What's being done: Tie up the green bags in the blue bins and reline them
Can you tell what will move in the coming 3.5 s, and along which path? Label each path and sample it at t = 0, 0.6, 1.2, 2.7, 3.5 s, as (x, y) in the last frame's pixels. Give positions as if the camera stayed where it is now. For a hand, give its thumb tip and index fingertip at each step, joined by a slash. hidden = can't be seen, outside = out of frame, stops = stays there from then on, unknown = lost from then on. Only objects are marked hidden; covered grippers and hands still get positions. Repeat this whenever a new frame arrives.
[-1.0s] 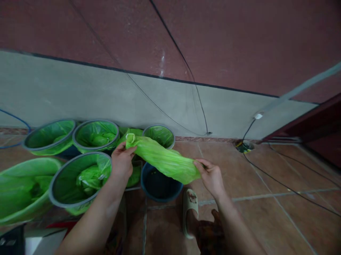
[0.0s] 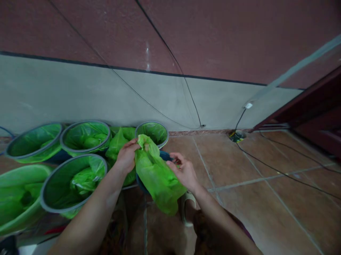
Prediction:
green plastic bin liner: (157, 176) (164, 175) (159, 169) (154, 150) (161, 157)
left hand: (143, 146)/(142, 142) (158, 153)/(158, 153) (129, 145)/(132, 143) (129, 139)/(127, 135) (122, 149)/(126, 140)
right hand: (166, 163)/(167, 157) (175, 150)/(175, 152) (174, 162)/(173, 155) (183, 164)/(185, 153) (197, 148)/(194, 143)

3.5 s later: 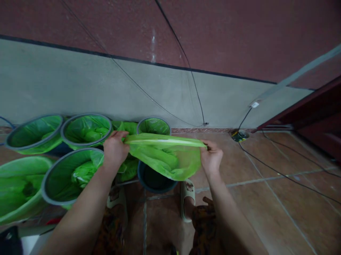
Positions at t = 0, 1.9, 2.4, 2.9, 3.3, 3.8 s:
green plastic bin liner: (165, 154) (157, 167) (156, 150) stops
left hand: (125, 144)/(129, 136) (145, 147)/(145, 145) (125, 141)/(129, 137) unknown
right hand: (202, 147)/(199, 142) (178, 159)/(180, 155) (184, 149)/(177, 147) unknown

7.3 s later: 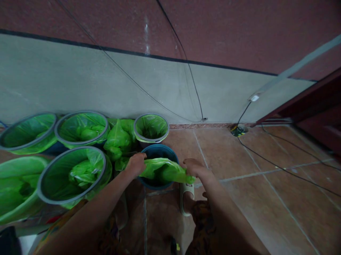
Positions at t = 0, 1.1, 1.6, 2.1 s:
green plastic bin liner: (164, 171) (167, 168) (164, 168) (157, 164)
left hand: (142, 164)/(147, 160) (140, 157)/(139, 157) (149, 160)/(149, 161) (138, 158)/(136, 148)
right hand: (186, 174)/(183, 167) (183, 159)/(182, 161) unknown

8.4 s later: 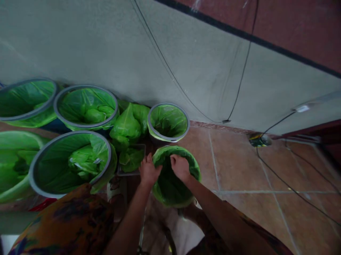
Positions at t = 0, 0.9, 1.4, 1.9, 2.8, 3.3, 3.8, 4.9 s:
green plastic bin liner: (176, 176) (171, 182) (171, 183) (168, 182) (174, 179) (173, 176) stops
dark blue round bin: (176, 178) (171, 183) (172, 185) (168, 184) (174, 180) (173, 178) stops
left hand: (159, 165)/(151, 153) (167, 157)/(164, 144) (170, 149)/(169, 150) (163, 157)/(166, 150) (171, 152)/(174, 151) (168, 158)/(170, 158) (166, 149)/(165, 145) (163, 153)/(161, 143)

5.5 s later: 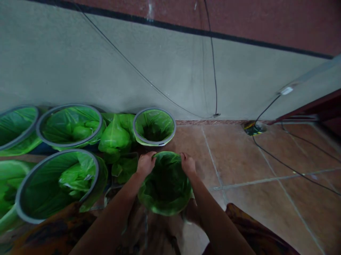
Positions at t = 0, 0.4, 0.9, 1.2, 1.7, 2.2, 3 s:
grey bin rim ring: (154, 127) (154, 127) (152, 126) (153, 122) (169, 184) stops
left hand: (155, 158)/(157, 154) (152, 158)/(153, 150) (139, 154)/(141, 149) (131, 148)/(132, 145) (142, 174)/(144, 171) (141, 183)/(141, 180) (142, 182)/(141, 180)
right hand: (181, 154)/(179, 155) (175, 156)/(178, 149) (170, 133)/(175, 132) (173, 127)/(176, 129) (194, 180)/(193, 176) (193, 181)/(192, 176) (191, 177)/(191, 174)

